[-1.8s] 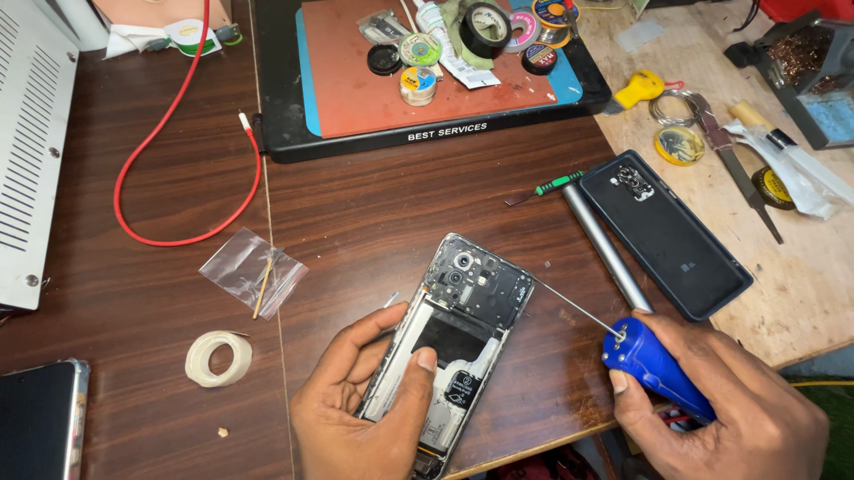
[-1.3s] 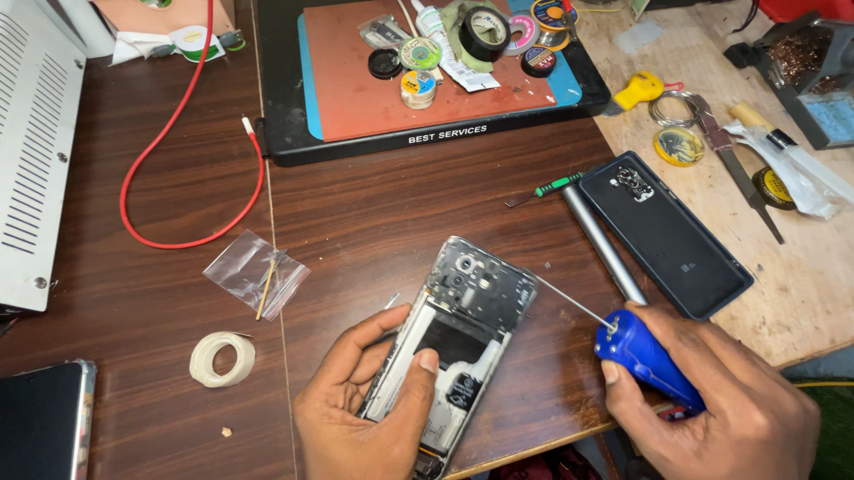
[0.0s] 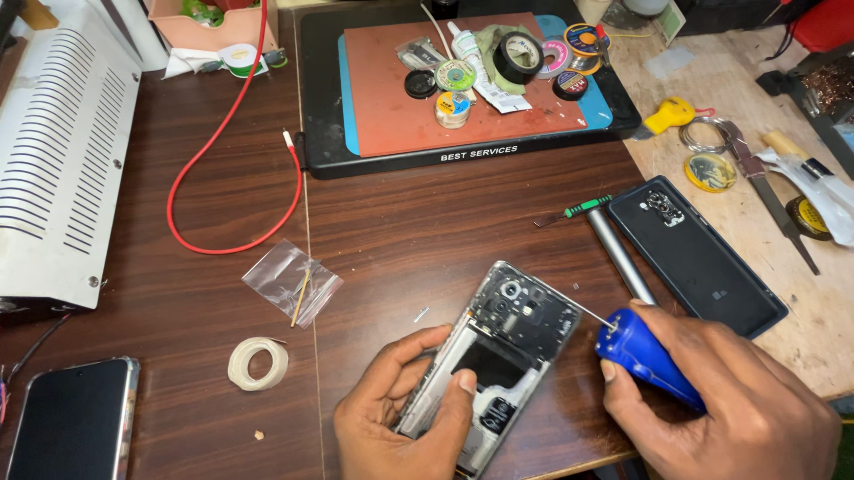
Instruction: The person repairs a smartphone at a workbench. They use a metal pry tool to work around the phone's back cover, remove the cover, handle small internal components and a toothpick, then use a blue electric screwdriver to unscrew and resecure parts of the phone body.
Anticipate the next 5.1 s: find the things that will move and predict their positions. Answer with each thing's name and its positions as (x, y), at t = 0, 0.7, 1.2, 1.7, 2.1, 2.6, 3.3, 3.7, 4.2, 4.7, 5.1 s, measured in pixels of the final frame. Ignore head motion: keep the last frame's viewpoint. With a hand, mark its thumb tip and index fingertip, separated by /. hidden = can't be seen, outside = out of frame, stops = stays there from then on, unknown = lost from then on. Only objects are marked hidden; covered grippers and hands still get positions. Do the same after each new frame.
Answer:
opened smartphone body: (491, 368) (484, 366) (479, 365) (345, 382) (376, 406) (451, 436) (465, 441) stops
blue electric tool with metal shaft: (647, 359) outside (806, 258) (787, 263) stops
thin dark side button strip: hidden hidden hidden (574, 325) (544, 323) (579, 337) (579, 412) (633, 404) (656, 403) (660, 402) (640, 403)
left hand: (464, 376)/(447, 324) (460, 379)/(436, 336) (458, 373)/(437, 319) (322, 391)/(292, 336) (351, 418)/(336, 364) (443, 430)/(443, 381) (465, 429)/(468, 381) stops
right hand: (617, 368)/(639, 313) (821, 257)/outside (769, 255)/(818, 231) (657, 306)/(660, 292) (555, 334)/(562, 323) (587, 345)/(590, 332) (594, 409)/(597, 393) (639, 394)/(623, 383) (658, 392)/(623, 380) (667, 397)/(639, 381) (658, 397)/(633, 383)

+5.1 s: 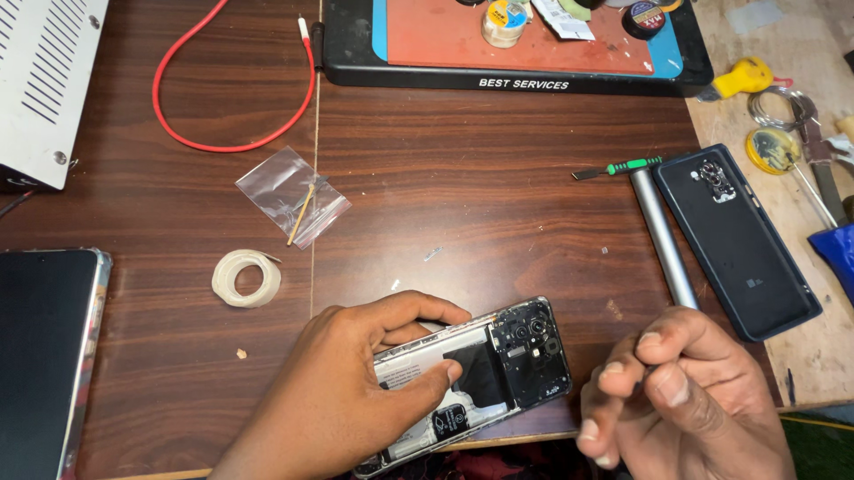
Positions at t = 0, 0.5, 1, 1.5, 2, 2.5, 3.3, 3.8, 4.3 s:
thin dark side button strip: (646, 372) (642, 380) (641, 382) (631, 387) (620, 368) (569, 350) (491, 321) stops
left hand: (455, 376)/(464, 331) (457, 376)/(466, 330) (458, 376)/(467, 330) (456, 376)/(465, 331) (460, 372)/(469, 326) (467, 371)/(473, 318) (465, 371)/(456, 336) (466, 371)/(458, 336) (467, 358)/(463, 329)
right hand: (668, 369)/(644, 352) (668, 374)/(643, 356) (666, 376)/(639, 363) (660, 383)/(633, 372) (642, 348)/(620, 335) (578, 317)/(574, 291) (511, 340)/(515, 315) (505, 334)/(530, 302) (502, 337)/(512, 300)

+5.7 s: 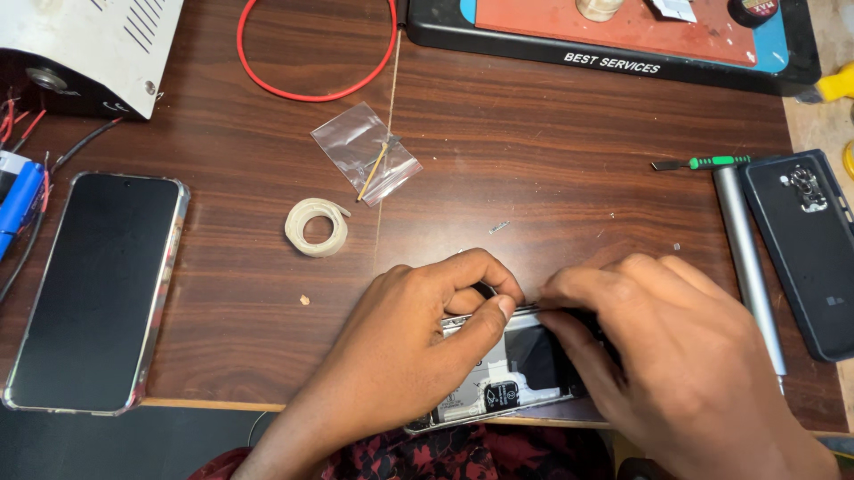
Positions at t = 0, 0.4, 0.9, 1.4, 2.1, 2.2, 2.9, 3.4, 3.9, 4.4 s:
small metallic side button: (498, 228) (498, 228) (498, 228) (498, 228) (498, 228) (498, 226) (545, 244) (543, 288) (538, 307) (539, 314)
left hand: (505, 302)/(506, 306) (505, 303)/(502, 304) (509, 300)/(507, 304) (506, 317)/(504, 312) (507, 317)/(503, 316) (503, 318)/(498, 320) (496, 314)/(491, 314) (498, 310)/(494, 311) stops
right hand: (549, 325)/(563, 284) (569, 307)/(569, 287) (546, 316)/(551, 296) (623, 279)/(613, 248) (518, 234)/(514, 220) (515, 231)/(519, 218) (551, 244)/(540, 258) (557, 292)/(559, 300) (562, 304)/(569, 312) (558, 308)/(565, 310)

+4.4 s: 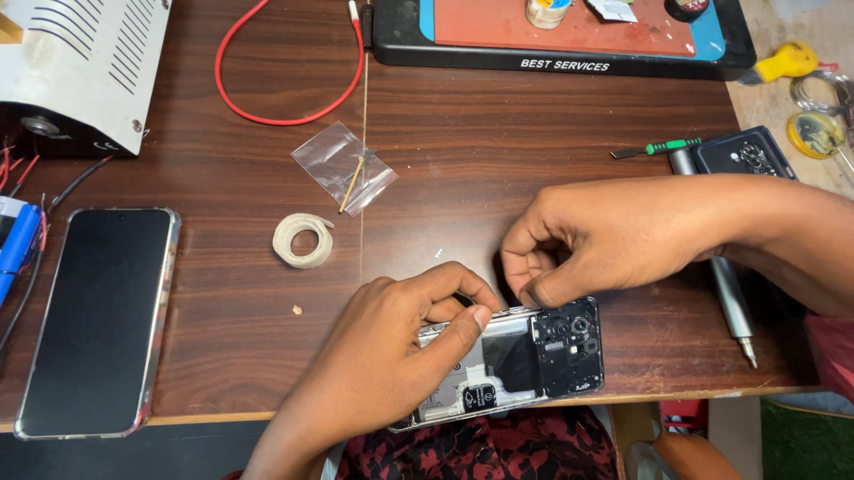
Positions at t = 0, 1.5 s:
left hand: (485, 310)/(484, 309) (482, 308)/(495, 284)
right hand: (542, 304)/(549, 305) (550, 290)/(525, 290)

